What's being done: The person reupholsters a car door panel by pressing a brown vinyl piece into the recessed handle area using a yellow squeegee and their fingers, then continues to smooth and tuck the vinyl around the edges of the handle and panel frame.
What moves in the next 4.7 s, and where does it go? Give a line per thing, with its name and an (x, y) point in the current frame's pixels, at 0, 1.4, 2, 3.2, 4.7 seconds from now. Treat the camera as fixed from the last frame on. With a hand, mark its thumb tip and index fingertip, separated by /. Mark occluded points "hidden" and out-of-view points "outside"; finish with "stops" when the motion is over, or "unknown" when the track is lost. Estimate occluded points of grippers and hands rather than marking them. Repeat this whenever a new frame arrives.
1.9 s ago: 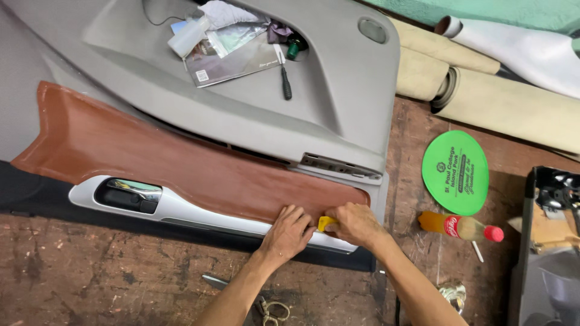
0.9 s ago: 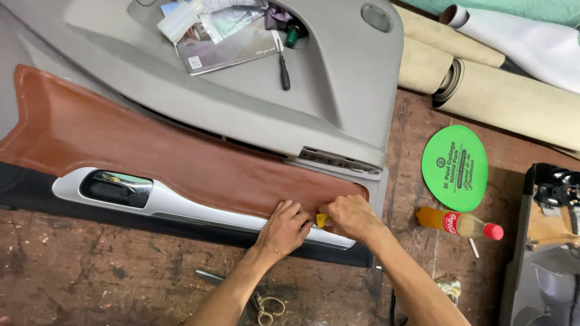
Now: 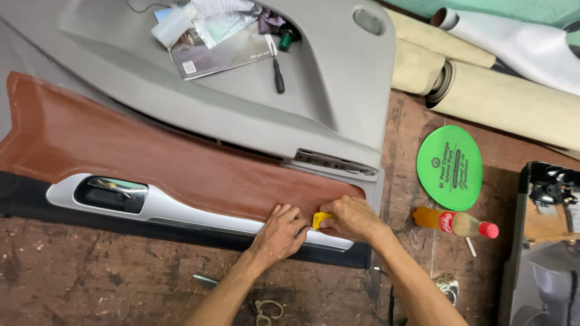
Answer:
yellow plastic squeegee: (322, 219) (311, 222) (328, 221) (325, 223) (334, 222)
right hand: (323, 224)/(326, 219) (314, 222)/(321, 220) (331, 226)/(333, 220) (329, 224)/(335, 218) (337, 229)/(341, 221)

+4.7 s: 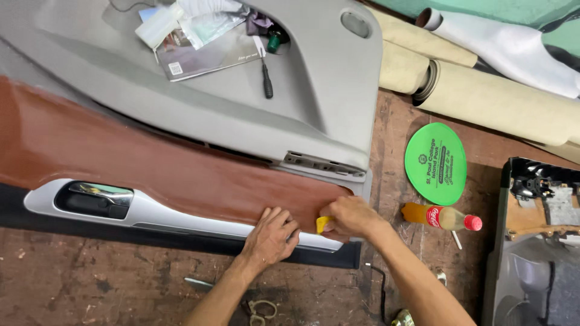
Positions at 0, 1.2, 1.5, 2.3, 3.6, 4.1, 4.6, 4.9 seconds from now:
yellow plastic squeegee: (324, 224) (342, 228) (332, 228) (367, 199) (353, 285) (345, 294) (336, 304) (330, 311)
left hand: (297, 233)/(295, 227) (299, 232)/(295, 228) (297, 232)/(296, 228) (297, 232)/(295, 226) (258, 268)/(288, 237) (244, 253)/(255, 227) (206, 257)/(223, 220) (205, 235)/(217, 216)
right hand: (326, 231)/(330, 223) (342, 234)/(346, 228) (335, 231)/(340, 226) (366, 204)/(369, 198) (340, 273)/(353, 265) unknown

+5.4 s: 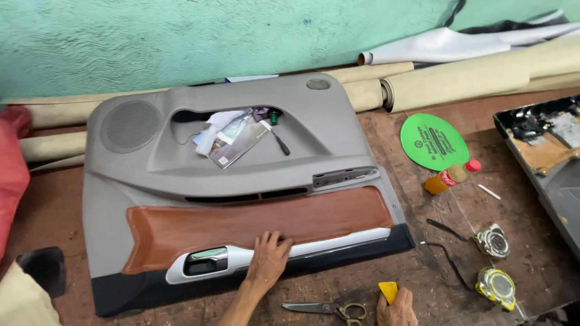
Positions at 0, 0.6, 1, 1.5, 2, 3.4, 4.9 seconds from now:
yellow plastic squeegee: (389, 292) (383, 295) (383, 290) (379, 291) hidden (370, 187) (367, 187)
left hand: (289, 249)/(290, 240) (310, 230)/(303, 206) (310, 229)/(304, 205) (356, 200)/(359, 187) (372, 189)/(376, 181) (380, 165)/(383, 164) (379, 169)/(382, 172)
right hand: (383, 290)/(397, 283) (378, 294)/(394, 282) (377, 293)/(392, 283) (370, 286)/(388, 277) (382, 253)/(387, 241) (365, 187)/(371, 185) (360, 185)/(373, 182)

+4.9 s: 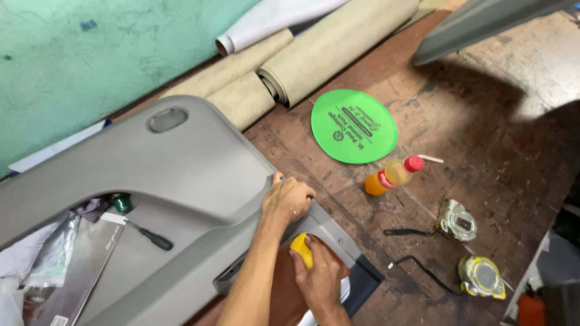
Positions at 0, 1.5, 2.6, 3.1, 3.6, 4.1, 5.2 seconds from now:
yellow plastic squeegee: (303, 250) (306, 259) (302, 257) (297, 254) (303, 256) (300, 260) (309, 261)
right hand: (293, 251)/(307, 236) (294, 264)/(308, 248) (292, 261)/(306, 248) (285, 255)/(300, 244) (289, 259)/(303, 246) (289, 263)/(304, 248) (298, 259)/(313, 254)

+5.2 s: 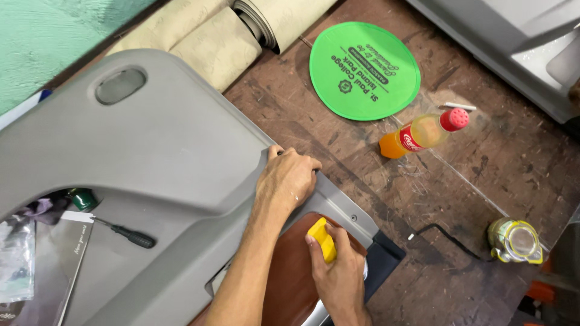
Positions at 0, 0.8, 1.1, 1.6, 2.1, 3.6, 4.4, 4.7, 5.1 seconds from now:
yellow plastic squeegee: (322, 238) (326, 240) (323, 237) (325, 240) (337, 245) (457, 300) (361, 213) (342, 245) (338, 244)
left hand: (311, 172)/(317, 170) (313, 173)/(318, 172) (311, 175)/(316, 173) (312, 176)/(316, 173) (310, 174)/(315, 170) (363, 264)/(354, 259) (365, 265)/(350, 266) (367, 262)/(348, 277) (365, 261)/(345, 273)
right hand: (309, 237)/(326, 229) (315, 238)/(331, 237) (311, 233)/(328, 231) (315, 237)/(329, 236) (326, 239)/(336, 240) (463, 307)/(457, 283) (355, 199)/(335, 195) (317, 194)/(333, 225) (323, 173)/(347, 210)

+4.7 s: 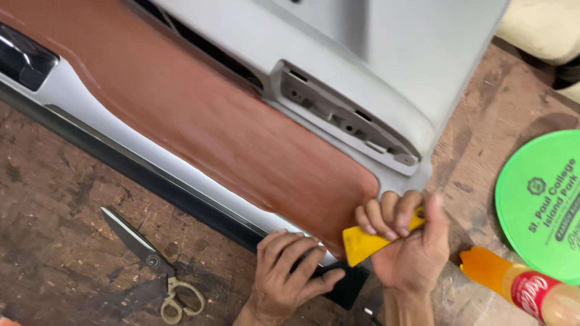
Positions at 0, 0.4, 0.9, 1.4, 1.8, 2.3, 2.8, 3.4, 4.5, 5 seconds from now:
yellow plastic squeegee: (376, 237) (357, 232) (346, 233) (332, 225) (350, 228) (333, 230) (416, 200) (341, 266) (305, 224) (306, 220)
left hand: (343, 272)/(323, 251) (345, 269)/(322, 246) (344, 265)/(321, 246) (343, 268)/(317, 248) (342, 267)/(318, 249) (343, 260)/(320, 243) (340, 258)/(317, 241) (332, 290)/(337, 269) (305, 229)/(308, 218) (311, 226)/(309, 219)
right hand: (446, 196)/(408, 222) (472, 200)/(415, 238) (441, 213)/(398, 243) (396, 160)/(379, 205) (428, 180)/(399, 221) (376, 191)/(367, 227) (525, 168)/(471, 192) (369, 277)/(362, 249) (329, 249)/(383, 240) (334, 252)/(384, 243)

